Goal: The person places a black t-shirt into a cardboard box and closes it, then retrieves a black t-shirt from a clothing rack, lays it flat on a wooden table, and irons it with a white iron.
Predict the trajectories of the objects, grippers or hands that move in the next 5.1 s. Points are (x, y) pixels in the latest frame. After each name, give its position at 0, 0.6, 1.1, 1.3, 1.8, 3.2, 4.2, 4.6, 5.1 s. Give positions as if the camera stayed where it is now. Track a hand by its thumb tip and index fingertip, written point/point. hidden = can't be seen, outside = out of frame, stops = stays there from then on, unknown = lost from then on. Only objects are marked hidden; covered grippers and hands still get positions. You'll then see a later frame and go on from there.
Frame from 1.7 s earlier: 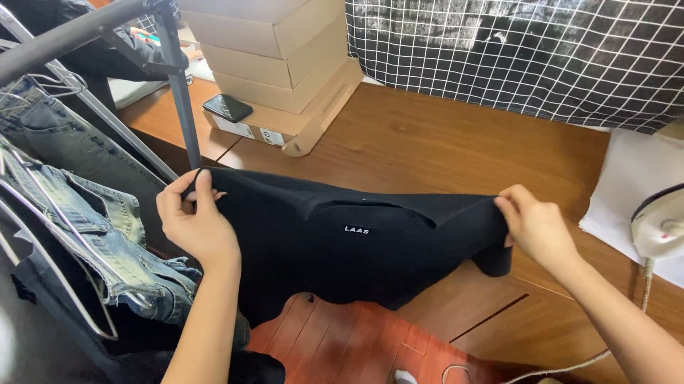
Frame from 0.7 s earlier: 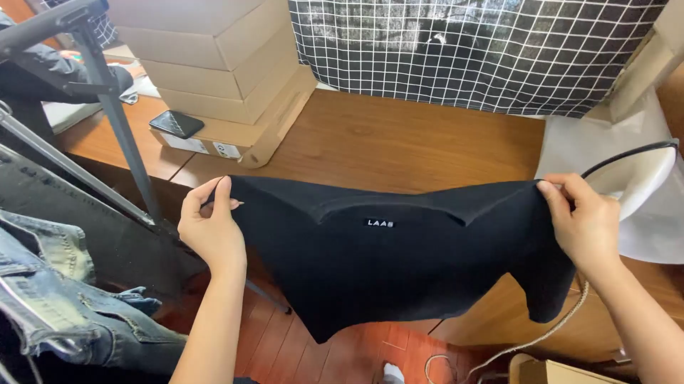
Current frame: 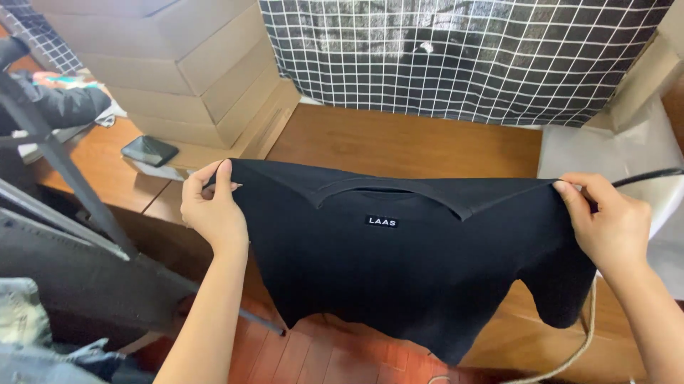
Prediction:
black LAAS t-shirt: (385, 269) (396, 213) (399, 180) (401, 171) (405, 176) (398, 188) (398, 183) (399, 177) (399, 173)
left hand: (223, 164)/(223, 165) (281, 111)/(282, 111) (327, 94)/(327, 93) (333, 91)/(333, 91) (342, 112)/(340, 112) (359, 142)/(355, 131) (357, 153)/(352, 139) (361, 154)/(358, 138) (363, 146)/(361, 132)
right hand: (565, 184)/(567, 183) (547, 146)/(549, 146) (539, 135)/(543, 135) (527, 121)/(534, 120) (499, 132)/(506, 132) (553, 178)/(572, 176) (440, 157)/(456, 149) (439, 155)/(455, 145) (440, 147)/(455, 138)

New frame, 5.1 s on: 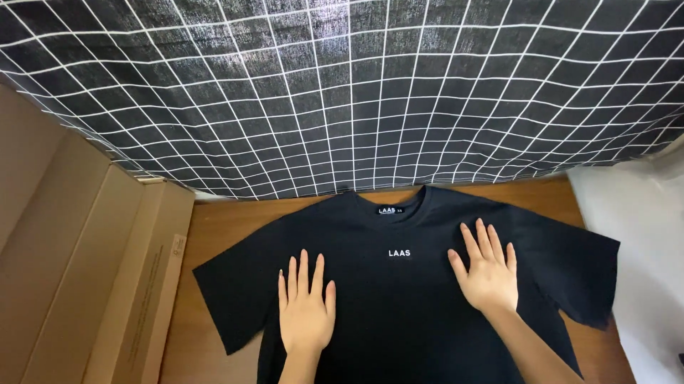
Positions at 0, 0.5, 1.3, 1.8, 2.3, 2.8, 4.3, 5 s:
black LAAS t-shirt: (406, 322) (406, 316) (400, 352) (399, 347) (399, 341) (400, 338) (404, 347) (403, 349)
left hand: (331, 284)/(321, 256) (330, 280)/(322, 257) (339, 383)/(335, 352) outside/(335, 356) outside/(336, 356) outside/(336, 359) (265, 308)/(262, 312) (254, 306)/(251, 304)
right hand: (451, 252)/(464, 225) (451, 248)/(464, 221) (561, 340)/(561, 325) (559, 372)/(558, 347) (551, 363)/(540, 338) (545, 325)/(543, 303) (546, 294)/(551, 301) (578, 297)/(564, 292)

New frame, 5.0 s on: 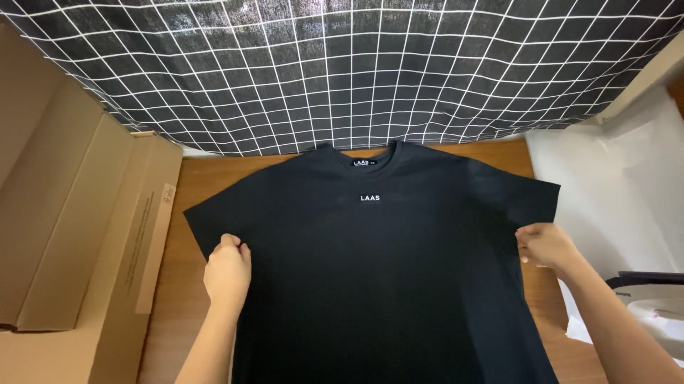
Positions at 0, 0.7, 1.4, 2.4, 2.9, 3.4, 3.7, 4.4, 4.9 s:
black LAAS t-shirt: (374, 283) (377, 283) (380, 285) (377, 283) (377, 284) (381, 291) (385, 294) (383, 299) (380, 303)
left hand: (242, 247)/(239, 247) (251, 253)/(248, 271) (258, 254)/(255, 261) (243, 250)/(238, 251) (246, 256)/(243, 245) (245, 282)/(252, 263) (243, 282)/(252, 266) (247, 317)/(252, 294) (245, 320)/(250, 297)
right hand: (526, 238)/(516, 236) (502, 241)/(507, 246) (507, 246)/(505, 247) (515, 241)/(514, 236) (511, 244)/(503, 243) (517, 264)/(507, 241) (520, 264)/(515, 258) (320, 345)/(313, 318) outside/(261, 362)

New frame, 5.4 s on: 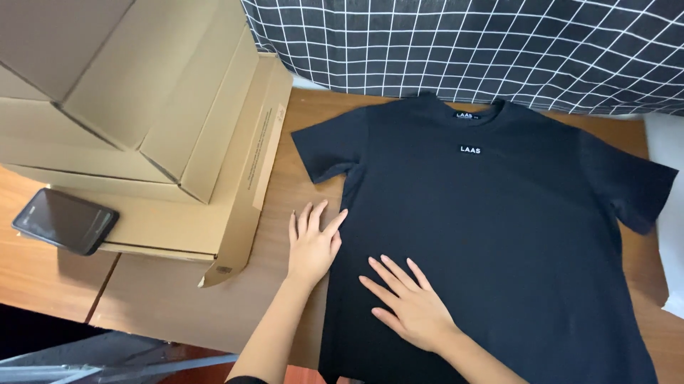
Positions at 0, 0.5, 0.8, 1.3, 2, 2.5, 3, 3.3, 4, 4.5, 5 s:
black LAAS t-shirt: (476, 243) (479, 246) (477, 250) (458, 247) (474, 256) (477, 255) (475, 253) (476, 251) (461, 252) stops
left hand: (333, 233)/(345, 213) (335, 248)/(344, 228) (373, 249)/(376, 229) (577, 312)/(579, 301) (605, 344)/(601, 353) (622, 345)/(615, 355) (627, 352)/(608, 339) (628, 350)/(617, 346) (309, 232)/(305, 225) (332, 223)/(321, 225) (329, 219)/(322, 221)
right hand: (373, 311)/(362, 279) (430, 334)/(416, 308) (617, 349)/(629, 331) outside/(628, 383) outside/(613, 374) outside (622, 307)/(615, 308) (609, 301)/(603, 311) (621, 297)/(617, 293) (624, 287)/(626, 293) (624, 275)/(625, 279)

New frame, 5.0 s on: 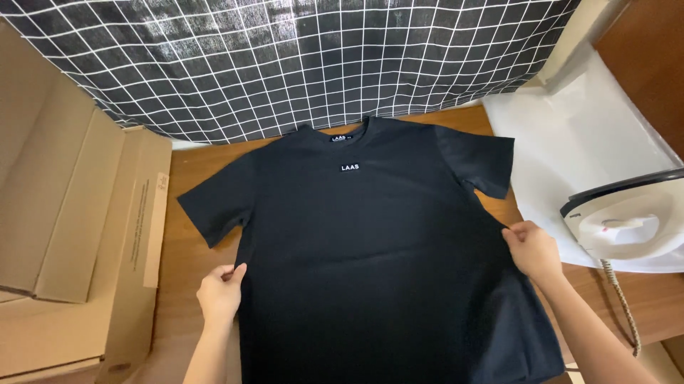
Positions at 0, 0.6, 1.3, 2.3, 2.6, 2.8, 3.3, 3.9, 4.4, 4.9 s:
black LAAS t-shirt: (369, 254) (363, 254) (364, 246) (362, 241) (360, 241) (360, 240) (359, 240) (359, 238) (357, 236) (357, 233)
left hand: (241, 265)/(237, 269) (238, 262)/(232, 268) (240, 237)/(240, 242) (239, 225)/(239, 232) (230, 223)/(230, 228) (238, 221)/(238, 230) (224, 220)/(223, 226) (232, 219)/(226, 227) (225, 219)/(221, 221) (232, 216)/(223, 221)
right hand: (505, 231)/(509, 233) (490, 236)/(490, 248) (488, 223)/(480, 228) (476, 196)/(479, 203) (484, 192)/(484, 197) (470, 185)/(474, 197) (473, 179)/(479, 184) (467, 178)/(476, 181) (470, 184)/(476, 178) (467, 185)/(477, 184)

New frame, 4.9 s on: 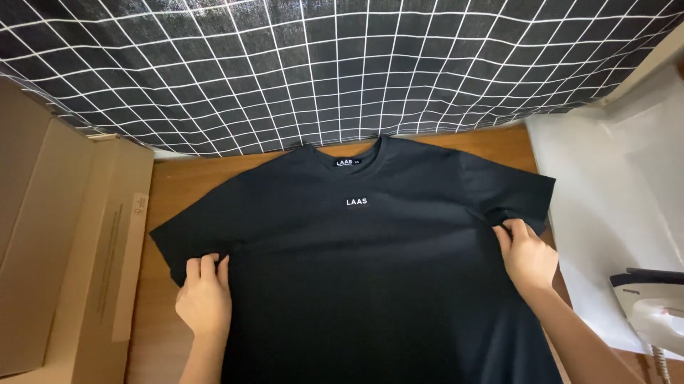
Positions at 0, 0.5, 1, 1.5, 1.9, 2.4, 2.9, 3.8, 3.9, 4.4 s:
black LAAS t-shirt: (367, 283) (366, 287) (369, 298) (369, 309) (368, 313) (369, 320) (379, 330) (387, 351) (387, 351) (384, 345)
left hand: (224, 256)/(214, 261) (230, 262)/(220, 271) (253, 297)/(234, 280) (272, 346)/(245, 322) (270, 346)/(245, 322) (246, 380)/(226, 361) outside outside outside outside
right hand: (497, 230)/(509, 229) (498, 236)/(503, 230) (488, 271)/(493, 252) (480, 321)/(491, 288) (498, 375)/(520, 341) outside/(569, 383) outside outside outside outside

